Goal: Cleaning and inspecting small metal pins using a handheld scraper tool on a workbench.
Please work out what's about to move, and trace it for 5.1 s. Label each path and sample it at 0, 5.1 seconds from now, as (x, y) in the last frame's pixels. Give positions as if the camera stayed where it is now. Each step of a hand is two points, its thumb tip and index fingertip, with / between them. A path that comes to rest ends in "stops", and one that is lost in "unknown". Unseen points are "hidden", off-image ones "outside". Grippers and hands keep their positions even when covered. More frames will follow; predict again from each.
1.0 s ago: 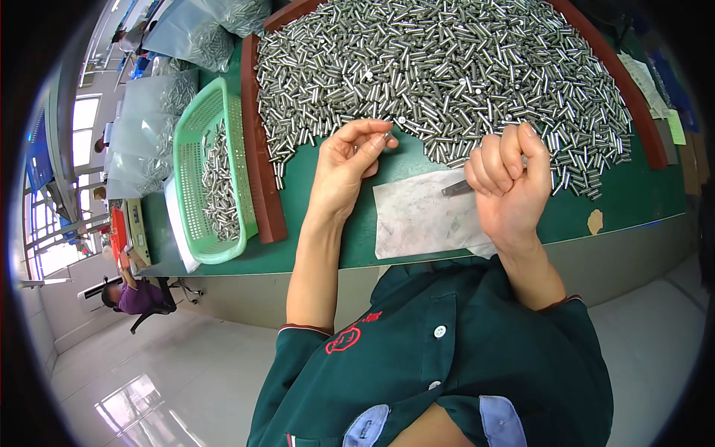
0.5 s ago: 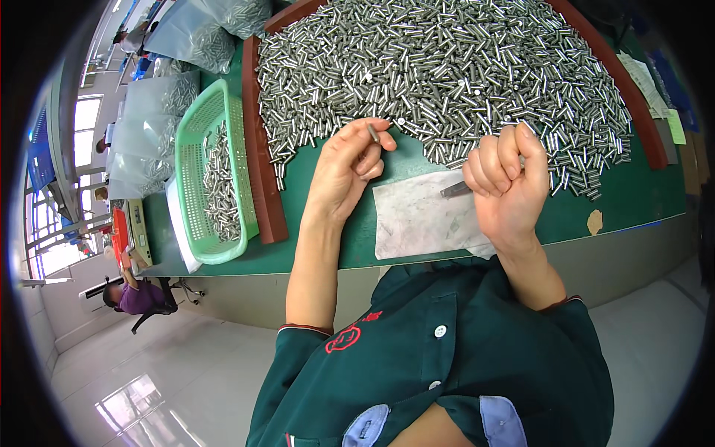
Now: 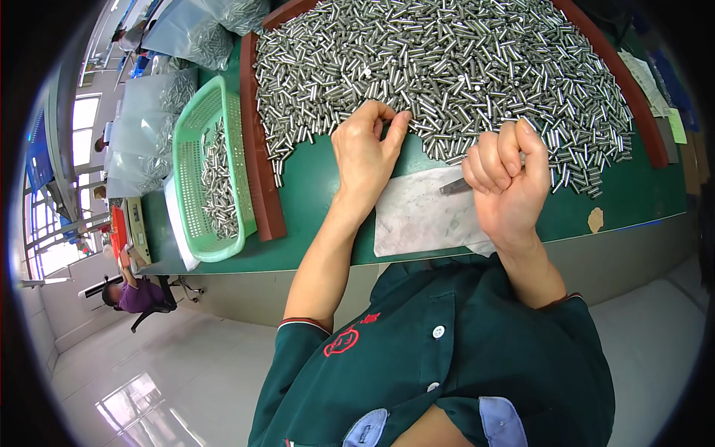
left hand: (400, 120)/(385, 124) (376, 137)/(381, 133)

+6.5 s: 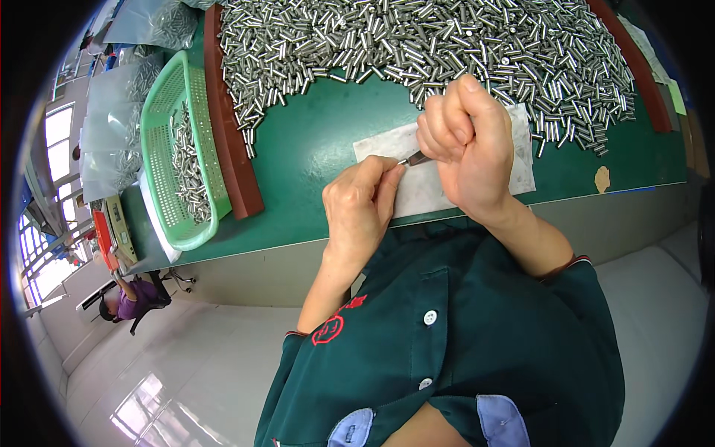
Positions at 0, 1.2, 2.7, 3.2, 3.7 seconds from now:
metal scraper tool: hidden (428, 161) (452, 134) (449, 134) hidden
small metal pin: hidden hidden (343, 80) (354, 94) hidden
left hand: (394, 168)/(387, 169) (396, 165)/(386, 166) (338, 85)/(339, 89) (346, 98)/(352, 92) (354, 106)/(359, 101)

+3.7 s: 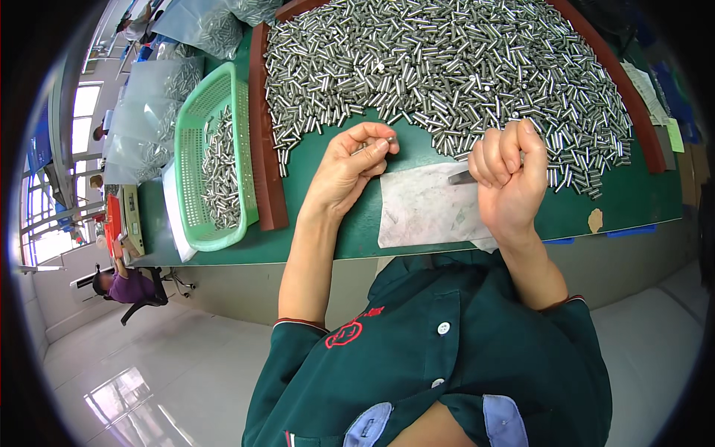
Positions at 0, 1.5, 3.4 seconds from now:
small metal pin: (390, 140) (419, 194) (390, 169)
left hand: (384, 142)/(389, 139) (414, 200)/(407, 199) (381, 168)/(392, 161)

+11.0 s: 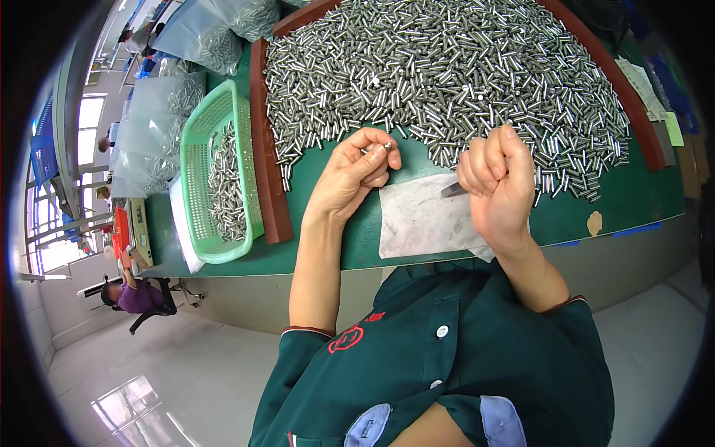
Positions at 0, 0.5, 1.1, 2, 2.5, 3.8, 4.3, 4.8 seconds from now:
metal scraper tool: hidden hidden (446, 205) (439, 208) (435, 210) stops
small metal pin: (387, 146) (386, 147) (421, 209) (422, 209) (422, 210) hidden hidden hidden
left hand: (380, 147)/(387, 145) (376, 144)/(390, 146) (414, 214)/(407, 213) (416, 214)/(407, 217) (415, 217)/(408, 219) (215, 185)/(197, 179) (349, 137)/(338, 135) (343, 142)/(337, 142)

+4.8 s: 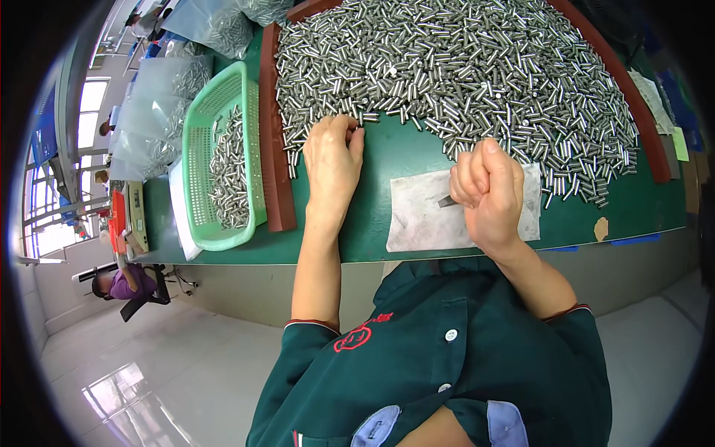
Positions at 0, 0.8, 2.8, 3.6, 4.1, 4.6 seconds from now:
small metal pin: hidden hidden (373, 136) (407, 179) (426, 205) (425, 205)
left hand: (355, 131)/(349, 131) (373, 139)/(384, 132) (366, 138)/(372, 133) (424, 207)/(422, 203) (418, 208)/(412, 209) (417, 210)/(412, 208)

